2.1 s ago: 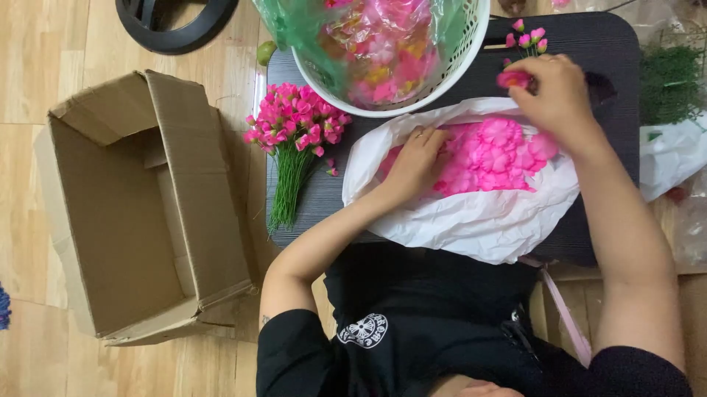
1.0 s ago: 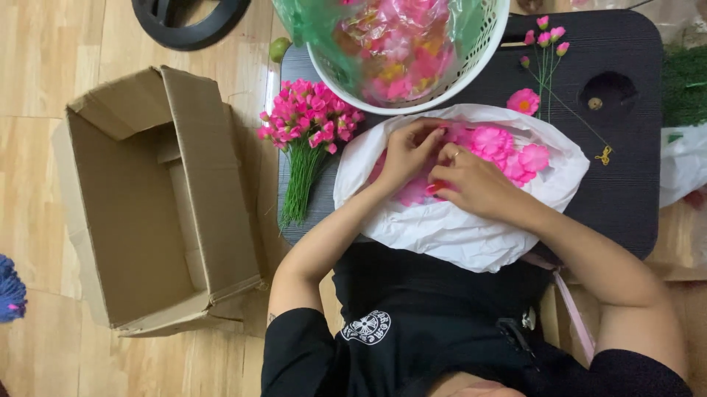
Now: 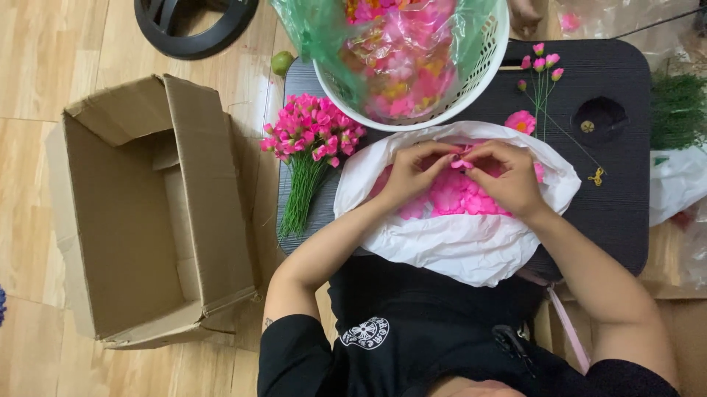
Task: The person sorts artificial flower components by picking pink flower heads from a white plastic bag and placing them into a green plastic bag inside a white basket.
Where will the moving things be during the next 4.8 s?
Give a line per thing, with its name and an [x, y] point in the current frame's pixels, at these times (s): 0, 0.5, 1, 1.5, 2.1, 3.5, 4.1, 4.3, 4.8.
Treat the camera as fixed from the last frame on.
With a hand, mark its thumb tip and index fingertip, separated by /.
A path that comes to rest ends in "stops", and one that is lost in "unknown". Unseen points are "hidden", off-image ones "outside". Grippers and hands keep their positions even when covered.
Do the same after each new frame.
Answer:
green plastic bag: [392, 50] [392, 50] [392, 50] [392, 50] [392, 50] [392, 50] [404, 36] [406, 58] [413, 60]
pink artificial flower head: [462, 163] [463, 159] [464, 159] [464, 159] [483, 144] [535, 109] stops
left hand: [456, 157]/[461, 149] [455, 160]/[462, 155] [453, 160]/[461, 157] [453, 155]/[462, 149] [459, 155]/[462, 148] [450, 159]/[458, 146] [394, 72]/[400, 55] [384, 99]/[368, 77] [385, 96]/[352, 42]
right hand: [463, 171]/[463, 160] [464, 167]/[466, 162] [464, 167]/[467, 166] [470, 165]/[467, 166] [490, 147]/[490, 142] [446, 176]/[449, 171] [420, 118]/[394, 109] [457, 88]/[452, 65] [433, 53]/[420, 47]

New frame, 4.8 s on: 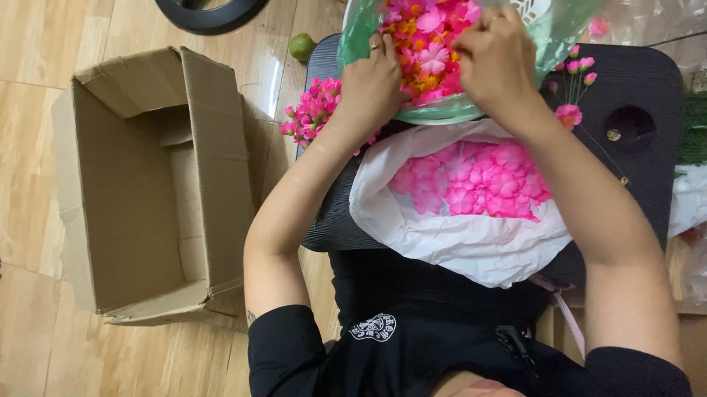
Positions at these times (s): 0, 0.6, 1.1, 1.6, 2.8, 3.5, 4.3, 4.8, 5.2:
left hand: [408, 91]/[381, 32] [418, 16]/[420, 7] [433, 197]/[434, 186] [450, 181]/[448, 166] [471, 155]/[480, 148] [478, 155]/[477, 122] [473, 151]/[482, 144] [467, 155]/[482, 156] [441, 179]/[447, 165]
right hand: [466, 50]/[453, 43] [473, 55]/[475, 54] [512, 173]/[492, 162] [424, 45]/[423, 36] [487, 162]/[489, 155] [485, 165]/[485, 164] [485, 160]/[481, 158] [486, 166]/[483, 154] [485, 161]/[488, 160]

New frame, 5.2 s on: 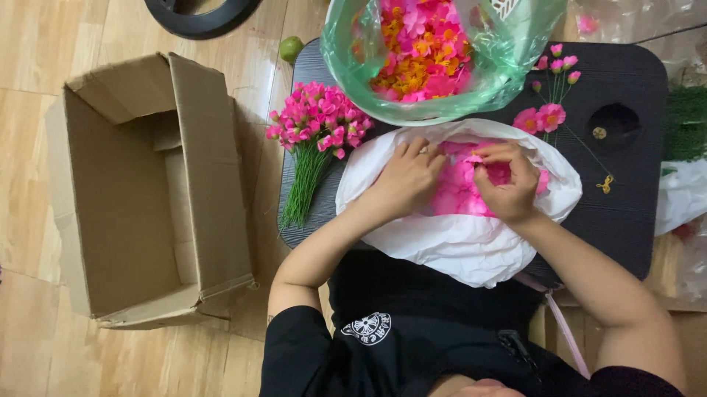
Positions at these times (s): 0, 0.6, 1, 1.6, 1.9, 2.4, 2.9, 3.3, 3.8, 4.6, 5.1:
pink artificial flower head: [475, 163] [458, 175] [458, 170] [462, 172] [460, 168] [465, 168] [569, 118] [567, 126] [563, 138] stops
left hand: [433, 178]/[437, 164] [450, 160]/[457, 154] [450, 164]/[459, 158] [453, 158]/[455, 142] [455, 162]/[459, 155] [455, 165]/[462, 160] [441, 160]/[443, 150] [453, 171]/[451, 158] [451, 169]/[453, 157] [448, 187]/[454, 179] [432, 102]/[429, 94]
right hand: [475, 159]/[478, 158] [467, 173]/[463, 174] [468, 169]/[464, 170] [472, 172]/[469, 173] [472, 170]/[465, 172] [472, 165]/[468, 165] [577, 128]/[583, 120] [525, 128]/[522, 124] [440, 85]/[436, 76] [441, 73]/[447, 57] [442, 76]/[434, 63]

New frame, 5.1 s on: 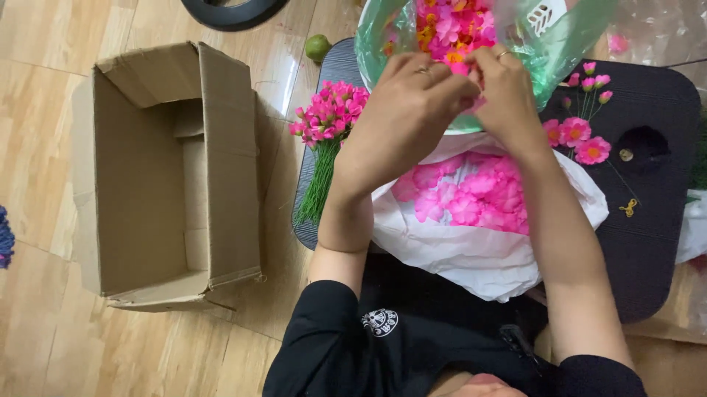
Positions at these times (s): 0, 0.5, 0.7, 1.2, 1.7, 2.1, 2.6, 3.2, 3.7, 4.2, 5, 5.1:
pink artificial flower head: hidden hidden hidden hidden hidden hidden [491, 43] [518, 41] [501, 43] [508, 48] [500, 63] [504, 63]
left hand: [468, 102]/[467, 94] [468, 32]/[468, 18] [448, 25]/[448, 14] [417, 60]/[413, 55] [418, 61]/[417, 59] [426, 52]/[419, 50] [441, 27]/[444, 16] [472, 26]/[476, 1] [490, 77]/[489, 71] [466, 39]/[473, 28] [486, 37]/[490, 16] [486, 40]/[492, 17]
right hand: [472, 80]/[465, 65] [512, 58]/[494, 55] [509, 55]/[496, 49] [474, 89]/[473, 85] [452, 84]/[449, 71] [440, 101]/[432, 89] [480, 56]/[488, 29] [523, 64]/[524, 24] [509, 63]/[502, 38] [517, 46]/[510, 33] [504, 77]/[500, 60] [508, 74]/[507, 57]

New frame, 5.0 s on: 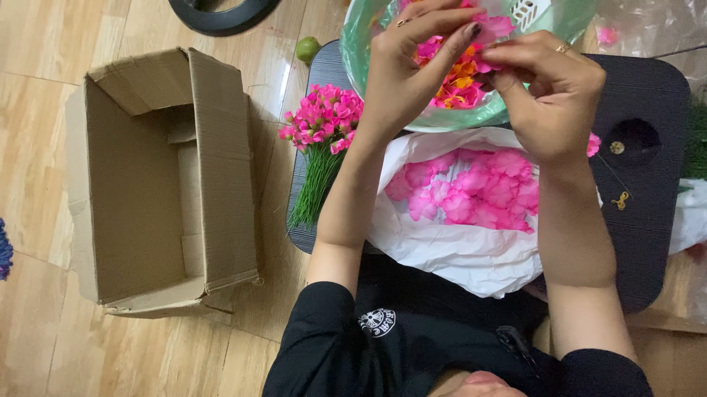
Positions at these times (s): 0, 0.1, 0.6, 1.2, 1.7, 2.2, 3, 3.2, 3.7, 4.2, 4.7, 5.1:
green plastic bag: [460, 61] [460, 61] [460, 61] [460, 61] [460, 61] [460, 61] [460, 61] [460, 61] [449, 56] [443, 53] [435, 56] [442, 54]
pink artificial flower head: [488, 60] [492, 59] [492, 61] [499, 72] [499, 64] [499, 61] [528, 48] [555, 45] [541, 58] [537, 61] [533, 68] [531, 73]
left hand: [472, 33]/[476, 13] [472, 37]/[477, 14] [475, 41]/[484, 21] [471, 36]/[485, 18] [484, 52]/outside [485, 59]/[497, 39] [494, 52]/[496, 17] [445, 42]/[445, 34] [405, 46]/[409, 25] [372, 66]/[375, 7] [361, 91]/[351, 5] [468, 104]/[471, 95]
right hand: [492, 74]/[488, 56] [496, 70]/[494, 53] [498, 73]/[501, 56] [510, 89]/[513, 67] [510, 81]/[512, 60] [504, 81]/[508, 65] [529, 49]/[543, 47] [564, 60]/[586, 33] [540, 65]/[543, 49] [537, 68]/[537, 52] [535, 82]/[536, 58] [536, 89]/[533, 64]

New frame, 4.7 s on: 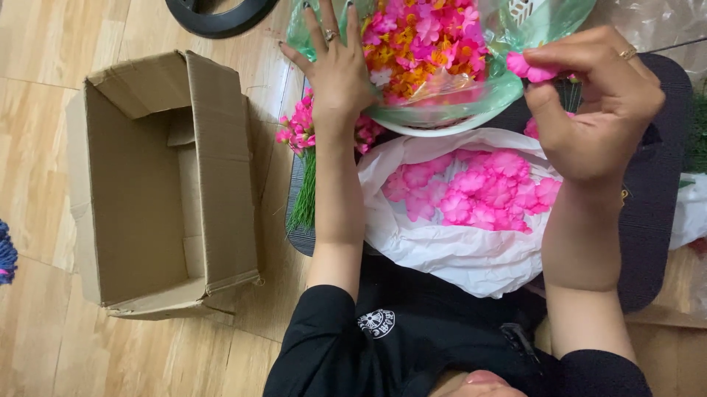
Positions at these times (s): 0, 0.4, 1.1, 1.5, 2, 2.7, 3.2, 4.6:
pink artificial flower head: [530, 68] [528, 74] [564, 74] [568, 75] [567, 80] [515, 90] [524, 82] hidden
pink fabric petal layer: hidden hidden hidden hidden [504, 114] [519, 57] [533, 69] hidden
left hand: [359, 92]/[348, 6] [466, 104]/[470, 95] [505, 138]/[503, 138] [512, 153]/[510, 151] [503, 108]/[515, 104] [502, 82]/[513, 53] [501, 95]/[521, 76] [486, 102]/[479, 67]
right hand: [532, 82]/[532, 58] [533, 89]/[530, 65] [565, 96]/[569, 62] [568, 98]/[576, 65] [569, 102]/[576, 72] [526, 100]/[528, 76] [523, 92]/[550, 68] [514, 151]/[517, 144]

